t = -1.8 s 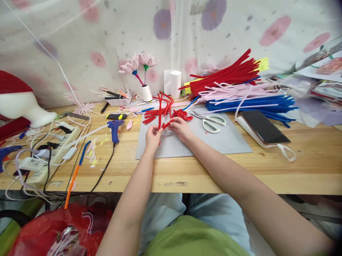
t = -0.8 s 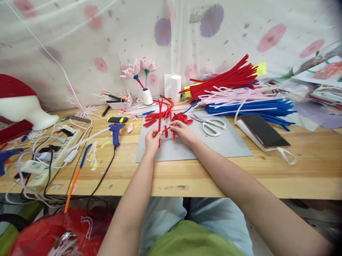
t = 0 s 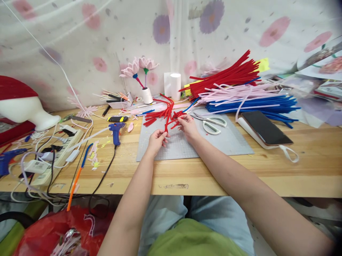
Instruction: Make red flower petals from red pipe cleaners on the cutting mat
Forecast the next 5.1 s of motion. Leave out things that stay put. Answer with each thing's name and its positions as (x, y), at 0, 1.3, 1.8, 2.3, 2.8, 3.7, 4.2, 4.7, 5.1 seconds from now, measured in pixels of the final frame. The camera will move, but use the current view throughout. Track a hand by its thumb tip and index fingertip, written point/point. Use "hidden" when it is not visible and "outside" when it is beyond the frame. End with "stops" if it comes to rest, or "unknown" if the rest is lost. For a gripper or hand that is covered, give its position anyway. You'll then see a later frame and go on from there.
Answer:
red pipe cleaner petal with long stems: (167, 126) (168, 128) (170, 129) (163, 130) (165, 130) (166, 131) (164, 130) stops
left hand: (168, 132)/(165, 134) (164, 130)/(164, 131) (164, 129)/(166, 132) (165, 126)/(163, 127) (164, 127)/(162, 128) (169, 134)/(166, 129) (165, 128)/(162, 127) (159, 125)/(157, 126) (162, 126)/(160, 127)
right hand: (177, 119)/(180, 119) (170, 123)/(172, 126) (175, 118)/(176, 121) (165, 131)/(167, 126) (168, 127)/(169, 125) (172, 123)/(173, 122) (167, 128)/(168, 128) (168, 129)/(170, 129) (164, 131)/(166, 133)

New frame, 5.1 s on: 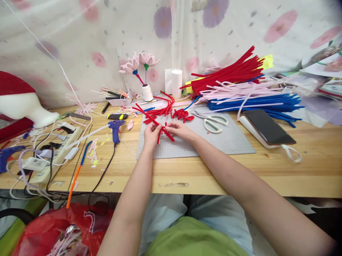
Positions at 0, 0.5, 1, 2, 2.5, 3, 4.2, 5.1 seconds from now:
red pipe cleaner petal with long stems: (162, 128) (164, 129) (166, 130) (163, 128) (158, 129) (169, 126) (169, 127) (171, 125)
left hand: (162, 124)/(160, 125) (164, 125)/(162, 125) (164, 126)/(164, 126) (163, 124)/(166, 124) (158, 121)/(159, 124) (172, 128)/(172, 129) (171, 126)/(174, 128) (174, 129)/(175, 133)
right hand: (165, 129)/(167, 131) (163, 135)/(163, 132) (164, 136)/(163, 137) (163, 129)/(165, 134) (163, 134)/(167, 137) (167, 123)/(170, 125) (167, 125)/(170, 122) (170, 122)/(173, 120)

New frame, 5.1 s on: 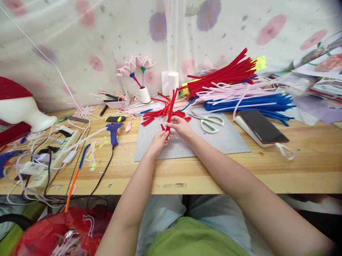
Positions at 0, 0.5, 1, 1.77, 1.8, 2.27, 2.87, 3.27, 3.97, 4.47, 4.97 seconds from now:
red pipe cleaner petal with long stems: (168, 126) (152, 128) (158, 127) (164, 127) (164, 127) (161, 127) (163, 123) (165, 123) (168, 123) (170, 129) (165, 128)
left hand: (171, 130)/(173, 134) (152, 124)/(155, 128) (164, 129)/(162, 130) (170, 133)/(169, 132) (170, 133)/(169, 133) (167, 132)/(165, 134) (161, 126)/(164, 128) (164, 127)/(164, 125) unknown
right hand: (167, 124)/(170, 122) (163, 131)/(164, 130) (163, 135)/(163, 126) (171, 128)/(170, 125) (171, 127)/(170, 124) (170, 131)/(167, 124) (177, 116)/(180, 116) (176, 117)/(179, 118) (180, 116)/(184, 116) (171, 122)/(172, 121) (175, 116)/(177, 117)

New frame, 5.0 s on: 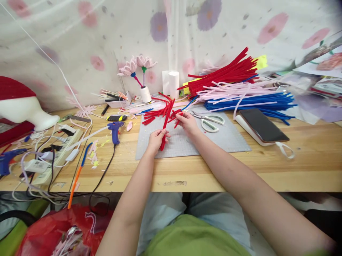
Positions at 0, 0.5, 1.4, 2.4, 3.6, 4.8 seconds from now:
left hand: (167, 129)/(168, 132) (167, 130)/(165, 126) (169, 130)/(163, 129) (161, 127)/(161, 131) (171, 129)/(167, 129) (164, 127)/(162, 125)
right hand: (175, 115)/(177, 117) (171, 119)/(172, 121) (170, 121)/(172, 120) (168, 121)/(172, 122) (167, 128)/(167, 123) (166, 131)/(165, 128)

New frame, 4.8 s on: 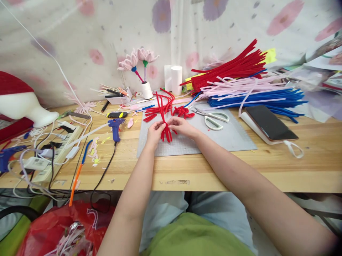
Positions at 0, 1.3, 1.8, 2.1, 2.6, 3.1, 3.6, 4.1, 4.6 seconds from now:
red pipe cleaner petal with long stems: (166, 126) (173, 126) (171, 126) (172, 125) (173, 126) (172, 123) (171, 123) stops
left hand: (166, 124)/(164, 122) (174, 130)/(173, 126) (171, 121)/(176, 124) (171, 124)/(173, 125) (173, 124)/(176, 127) (174, 126)/(173, 126) (172, 125)/(173, 128) (174, 128)/(174, 128) (169, 124)/(173, 127)
right hand: (168, 128)/(168, 126) (171, 115)/(174, 120) (168, 117)/(170, 121) (170, 116)/(170, 120) (173, 114)/(173, 118) (169, 118)/(172, 121) (170, 122)/(171, 123) (171, 117)/(175, 121) (171, 122)/(172, 123)

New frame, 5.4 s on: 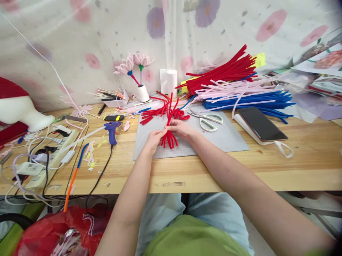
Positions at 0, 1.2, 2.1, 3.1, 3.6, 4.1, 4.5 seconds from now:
red pipe cleaner petal with long stems: (168, 129) (157, 131) (154, 130) (166, 126) (166, 125) (167, 128) (164, 127)
left hand: (168, 129)/(169, 132) (156, 125)/(155, 126) (152, 124)/(155, 126) (166, 126)/(168, 131) (166, 126)/(168, 131) (168, 126)/(171, 131) (164, 127)/(165, 130)
right hand: (166, 128)/(166, 126) (159, 132)/(161, 132) (157, 137)/(159, 138) (166, 120)/(171, 123) (164, 125)/(167, 122) (163, 121)/(169, 126) (170, 120)/(168, 117)

